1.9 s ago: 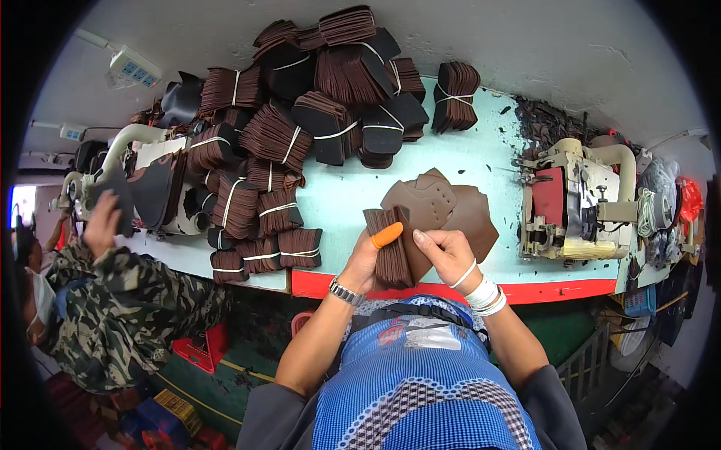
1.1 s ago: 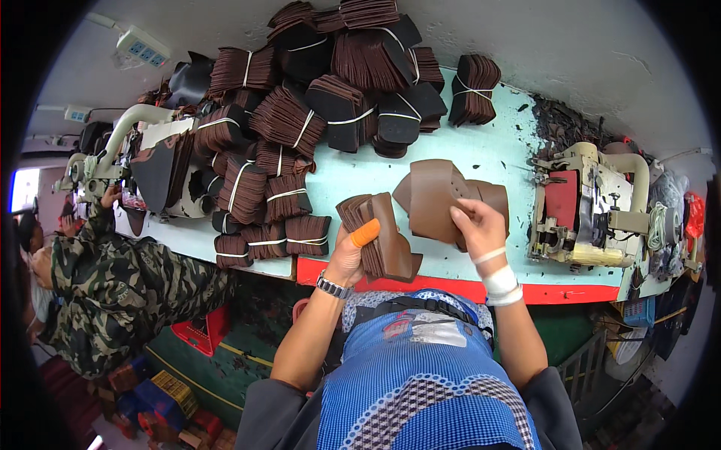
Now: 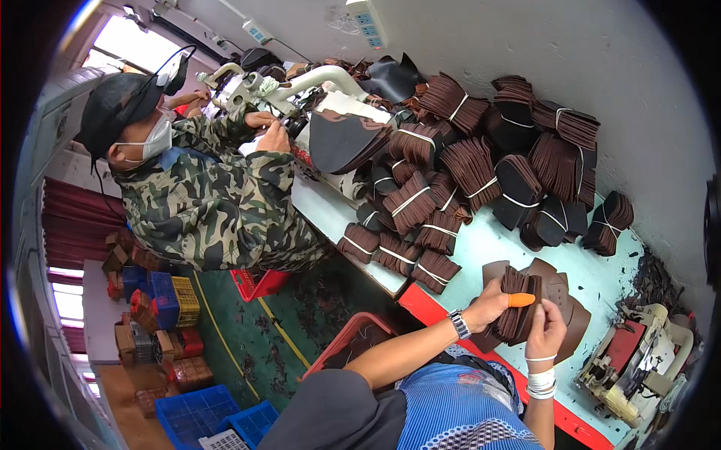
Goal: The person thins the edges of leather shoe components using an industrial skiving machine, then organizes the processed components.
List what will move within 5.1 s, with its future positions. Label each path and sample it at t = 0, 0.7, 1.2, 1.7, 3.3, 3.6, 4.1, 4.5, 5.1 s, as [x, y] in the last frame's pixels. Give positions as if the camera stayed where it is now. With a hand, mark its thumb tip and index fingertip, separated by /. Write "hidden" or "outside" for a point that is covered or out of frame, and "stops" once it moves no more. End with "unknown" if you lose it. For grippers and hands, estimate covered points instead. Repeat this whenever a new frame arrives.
stack of brown and black leather pieces: [517, 304] [487, 298] [485, 322] [459, 309] [457, 294] [446, 302] [458, 298] [454, 302] [492, 298]
left hand: [527, 295]/[528, 290] [495, 285]/[505, 281] [477, 295]/[506, 303] [461, 301]/[476, 302] [460, 280]/[469, 288] [446, 292]/[453, 293] [456, 282]/[467, 291] [451, 285]/[465, 297] [492, 301]/[499, 298]
right hand: [539, 309]/[537, 302] [567, 322]/[567, 320] [541, 333]/[568, 333] [556, 334]/[572, 329] [486, 303]/[503, 279] [492, 320]/[504, 285] [493, 327]/[501, 304] [525, 318]/[543, 293] [491, 326]/[497, 312]

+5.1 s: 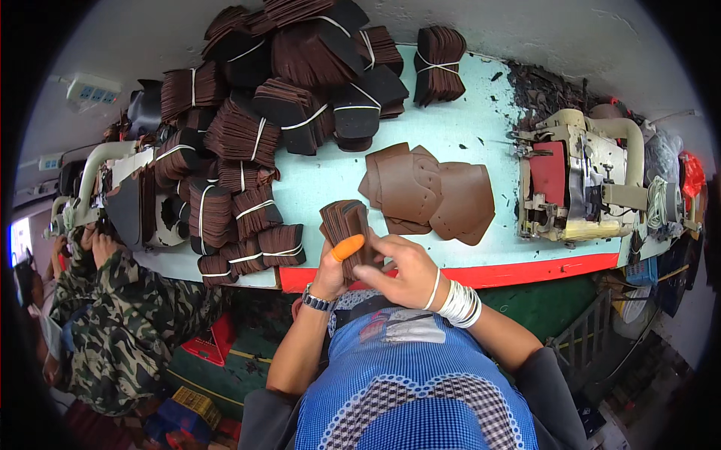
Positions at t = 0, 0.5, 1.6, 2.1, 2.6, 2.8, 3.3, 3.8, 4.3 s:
stack of brown and black leather pieces: [349, 234] [369, 213] [359, 228] [361, 227] [358, 223] [366, 221] [357, 220] [356, 219] [341, 221]
left hand: [353, 235]/[364, 223] [373, 198]/[378, 199] [359, 211]/[372, 216] [352, 218]/[366, 208] [356, 216]/[364, 201] [359, 214]/[361, 197] [348, 201]/[371, 203] [346, 210]/[359, 199] [335, 209]/[348, 198]
right hand: [362, 268]/[364, 245] [407, 200]/[423, 187] [422, 265]/[424, 279] [403, 241]/[404, 228] [365, 270]/[384, 216] [397, 246]/[393, 230] [375, 237]/[376, 216] [379, 243]/[384, 209] [395, 209]/[397, 193]

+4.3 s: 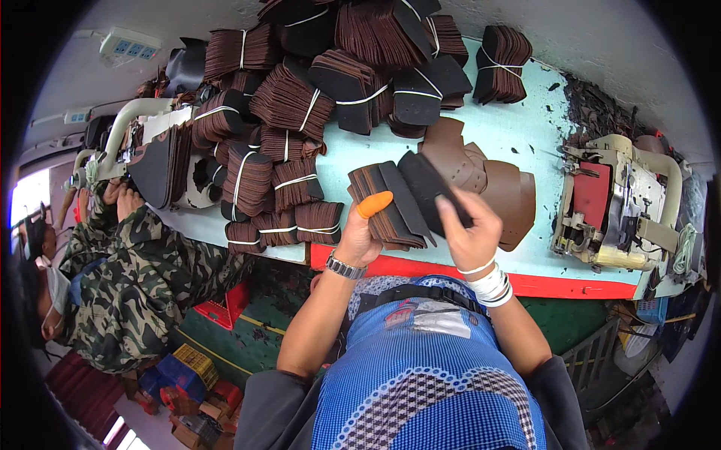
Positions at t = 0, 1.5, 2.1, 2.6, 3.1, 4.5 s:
stack of brown and black leather pieces: [386, 205] [421, 214] [403, 211] [387, 207] [386, 215] [401, 211]
left hand: [383, 193]/[396, 183] [415, 208]/[438, 191] [390, 205]/[407, 186] [377, 182]/[404, 183] [392, 192]/[392, 192] [402, 195]/[411, 184]
right hand: [445, 203]/[449, 186] [512, 202]/[526, 193] [442, 221]/[446, 210] [411, 208]/[428, 192] [420, 209]/[424, 207] [444, 229]/[445, 219]

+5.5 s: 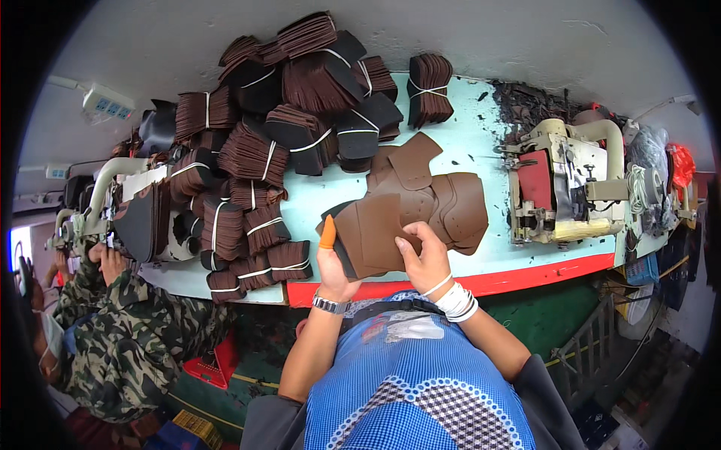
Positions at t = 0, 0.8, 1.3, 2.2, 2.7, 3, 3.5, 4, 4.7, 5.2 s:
stack of brown and black leather pieces: [360, 236] [371, 238] [346, 252] hidden hidden hidden hidden hidden hidden hidden
pile of brown leather shoe pieces: [460, 210] [460, 210] [460, 210] [446, 219] [429, 250] [465, 245] [486, 268] [440, 305] [528, 313] [553, 269]
pile of brown leather shoe pieces: [402, 180] [402, 180] [402, 180] [401, 196] [397, 211] [369, 223] [408, 184] stops
left hand: [326, 219]/[364, 207] [376, 230]/[377, 217] [349, 236]/[353, 226] [398, 202]/[367, 189] [398, 218]/[376, 205] [372, 238]/[348, 215] [407, 191]/[390, 171] [459, 329]/[465, 223] [551, 326]/[559, 287] [566, 251]/[561, 226]
right hand: [400, 241]/[405, 234] [397, 253]/[406, 244] [426, 196]/[438, 185] [443, 223]/[460, 221] [428, 253]/[425, 245] [463, 264]/[481, 251] [481, 290]/[489, 255] [462, 313]/[425, 279] [545, 295]/[505, 292] [564, 286]/[552, 262]

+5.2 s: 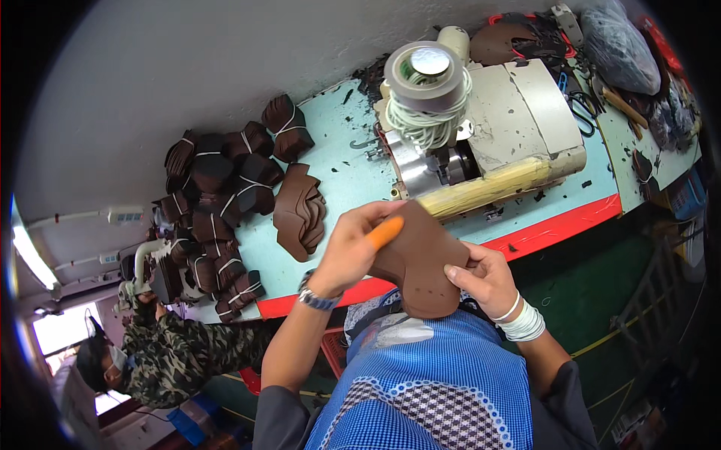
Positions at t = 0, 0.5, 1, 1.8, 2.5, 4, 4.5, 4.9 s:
pile of brown leather shoe pieces: [419, 256] [435, 240] [447, 227] [450, 223] [451, 221] [461, 218] [465, 218] [467, 217]
left hand: [404, 234]/[412, 201] [411, 206]/[411, 220] [411, 206]/[411, 218] [409, 200]/[415, 211] [404, 204]/[410, 216] [410, 209]/[409, 208] [409, 205]/[413, 214] [411, 199]/[414, 211]
right hand: [448, 273]/[437, 245] [462, 240]/[449, 234] [470, 235]/[461, 227] [471, 236]/[465, 225] [472, 230]/[470, 219] [476, 231]/[481, 209] [474, 235]/[492, 206] [476, 232]/[496, 206]

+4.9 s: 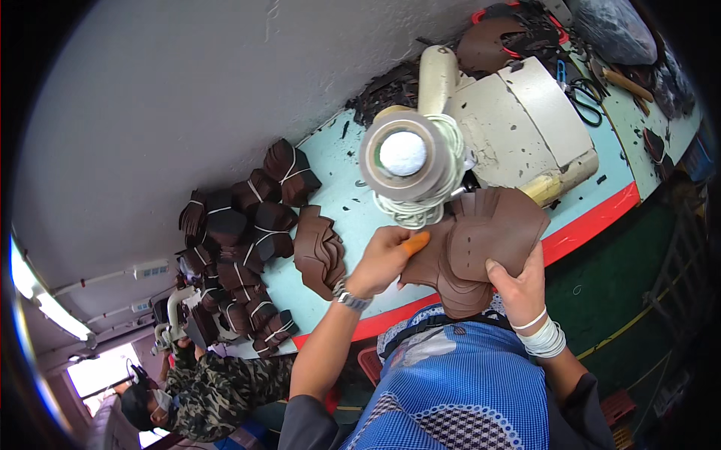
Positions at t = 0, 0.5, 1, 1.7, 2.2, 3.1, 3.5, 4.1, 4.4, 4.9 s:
pile of brown leather shoe pieces: [481, 246] [485, 244] [486, 244] [497, 239] [505, 235] [464, 354] [591, 269] [458, 272] [458, 278] [458, 278]
pile of brown leather shoe pieces: [320, 251] [320, 251] [320, 251] [320, 251] [320, 251] [320, 251] [320, 251] [320, 251] [327, 249] [340, 295]
left hand: [424, 234]/[429, 244] [419, 239]/[426, 245] [428, 244]/[429, 247] [426, 243]/[433, 249] [435, 220]/[443, 228] [451, 341]/[475, 297] [426, 305]/[425, 296] [321, 271]/[297, 261] [335, 242]/[310, 238] [343, 277]/[350, 275]
right hand: [491, 263]/[509, 231] [494, 262]/[515, 230] [492, 261]/[513, 228] [500, 262]/[523, 229] [505, 267]/[525, 234] [486, 340]/[449, 322] [600, 277]/[594, 269] [449, 286]/[456, 311] [338, 261]/[356, 234] [361, 313]/[377, 288]

